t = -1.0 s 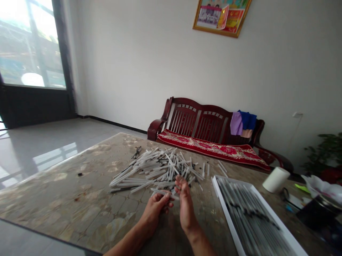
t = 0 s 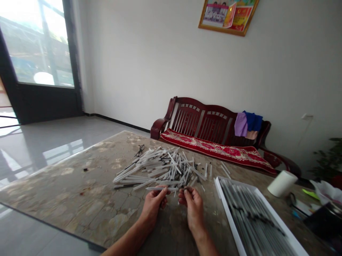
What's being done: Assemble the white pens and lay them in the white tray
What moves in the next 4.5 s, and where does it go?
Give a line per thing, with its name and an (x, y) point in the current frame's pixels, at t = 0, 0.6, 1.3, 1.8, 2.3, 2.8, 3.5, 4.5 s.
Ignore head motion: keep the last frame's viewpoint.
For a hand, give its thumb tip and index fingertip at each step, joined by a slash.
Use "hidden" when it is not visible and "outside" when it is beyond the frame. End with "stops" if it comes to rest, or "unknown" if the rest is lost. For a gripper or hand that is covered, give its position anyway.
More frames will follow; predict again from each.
left hand: (168, 188)/(167, 189) (170, 190)/(169, 190) (170, 191)/(169, 192) (172, 192)/(170, 193) (172, 194)/(170, 194) (172, 194)/(170, 195) (173, 194)/(171, 199) (166, 188)/(165, 189)
right hand: (185, 189)/(184, 188) (180, 192)/(179, 191) (179, 192)/(179, 193) (181, 193)/(178, 199) (181, 194)/(179, 203) (181, 194)/(178, 203) (182, 194)/(180, 207) (193, 195)/(188, 194)

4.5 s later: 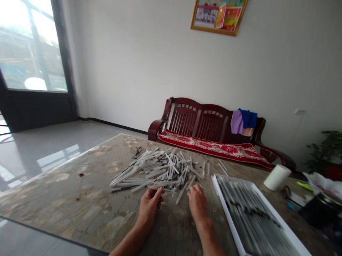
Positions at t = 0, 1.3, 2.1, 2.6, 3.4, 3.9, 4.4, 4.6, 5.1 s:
translucent white pen barrel: (160, 189) (163, 190) (167, 191) (250, 200) (243, 212) hidden hidden hidden hidden
translucent pen cap: (189, 192) (178, 193) (181, 191) hidden hidden hidden hidden hidden hidden
left hand: (164, 188)/(163, 189) (164, 188)/(163, 192) (168, 192)/(168, 191) (176, 200)/(176, 199) (176, 201)/(177, 202) (176, 203)/(177, 203) (176, 205)/(178, 205) (175, 204)/(177, 205) (173, 195)/(177, 203)
right hand: (191, 193)/(186, 193) (177, 193)/(177, 192) (175, 192)/(176, 189) (240, 187)/(242, 190) (249, 215)/(249, 217) (231, 182)/(232, 185) (212, 181)/(208, 180) (195, 184)/(190, 183) (195, 186)/(189, 183)

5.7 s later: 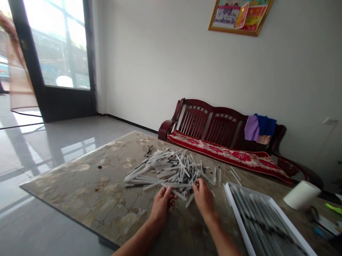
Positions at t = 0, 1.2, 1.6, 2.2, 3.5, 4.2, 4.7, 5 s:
translucent white pen barrel: (174, 192) (163, 186) (164, 186) (181, 201) (174, 190) stops
thin black pen refill: (194, 183) (189, 193) (190, 194) hidden hidden hidden hidden hidden
left hand: (172, 186)/(172, 190) (163, 186)/(164, 187) (165, 184)/(164, 186) (183, 196)/(180, 198) (177, 189)/(174, 188) stops
right hand: (195, 184)/(194, 183) (202, 199)/(198, 197) (202, 199)/(199, 197) (190, 211)/(194, 206) (192, 196)/(192, 193) (194, 194)/(192, 193) (191, 194)/(191, 193) (190, 195)/(190, 194)

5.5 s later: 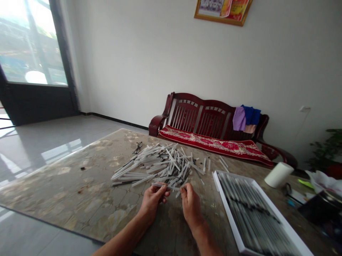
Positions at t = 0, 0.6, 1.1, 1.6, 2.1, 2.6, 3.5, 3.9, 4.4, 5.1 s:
translucent white pen barrel: (166, 187) (168, 188) (167, 186) (167, 188) (167, 187) (171, 184) (161, 185) (161, 185) (161, 184) (158, 184)
left hand: (168, 185)/(166, 186) (170, 187)/(168, 188) (168, 184)/(166, 186) (169, 185)/(167, 187) (169, 186)/(167, 187) (167, 185)/(164, 182) (164, 183)/(165, 185) (164, 183)/(165, 187) (164, 183)/(165, 186) (162, 181)/(163, 187)
right hand: (182, 187)/(181, 192) (182, 186)/(180, 198) (183, 186)/(179, 197) (180, 188)/(180, 197) (181, 187)/(180, 200) (184, 184)/(184, 199) (200, 167)/(198, 169) (200, 171)/(199, 170) (194, 174)/(191, 174) (196, 180)/(190, 177)

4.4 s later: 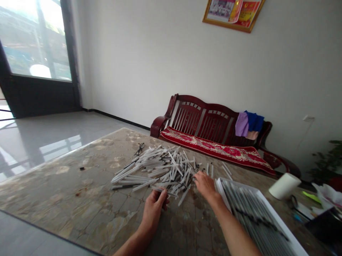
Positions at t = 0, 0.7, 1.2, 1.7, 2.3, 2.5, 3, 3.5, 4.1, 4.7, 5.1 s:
translucent white pen barrel: (164, 191) (161, 191) (163, 191) (168, 194) (179, 199) (218, 207) (254, 209) (244, 201) hidden hidden hidden
translucent pen cap: hidden hidden (185, 192) (182, 197) (194, 196) (229, 194) hidden hidden hidden hidden hidden
left hand: (168, 190)/(167, 193) (165, 188)/(166, 194) (167, 189)/(167, 192) (171, 193)/(170, 195) (179, 205)/(177, 196) (178, 201)/(176, 195) (178, 204)/(178, 199) (178, 203)/(178, 201) (178, 204)/(179, 206) (173, 194)/(172, 197) (164, 189)/(163, 188)
right hand: (197, 180)/(194, 180) (200, 187)/(193, 183) (186, 195)/(188, 193) (181, 197)/(184, 198) (191, 196)/(186, 196) (228, 196)/(224, 195) (248, 193)/(247, 196) (238, 189)/(237, 188) (205, 189)/(205, 188) (200, 194)/(198, 192) (206, 190)/(208, 186)

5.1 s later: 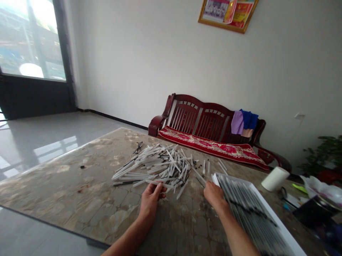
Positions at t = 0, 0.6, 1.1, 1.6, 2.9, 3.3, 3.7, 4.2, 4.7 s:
translucent white pen barrel: (159, 184) (157, 183) (158, 183) (172, 194) (164, 185) (165, 185) (165, 186) (166, 186) (167, 189)
small black pen tip: hidden hidden hidden hidden (188, 181) (182, 187) (181, 187) (181, 189) hidden
left hand: (163, 183)/(162, 183) (161, 180)/(159, 184) (162, 181)/(161, 185) (174, 191)/(174, 194) (167, 184)/(165, 184) (168, 185)/(166, 185) (169, 186)/(167, 185) (171, 187)/(168, 186) (173, 190)/(169, 191)
right hand: (202, 185)/(204, 181) (193, 199)/(188, 197) (192, 200)/(186, 200) (182, 201)/(182, 195) (190, 180)/(189, 178) (183, 189)/(183, 187) (182, 189)/(181, 187) (182, 190)/(181, 189) (182, 193)/(181, 197)

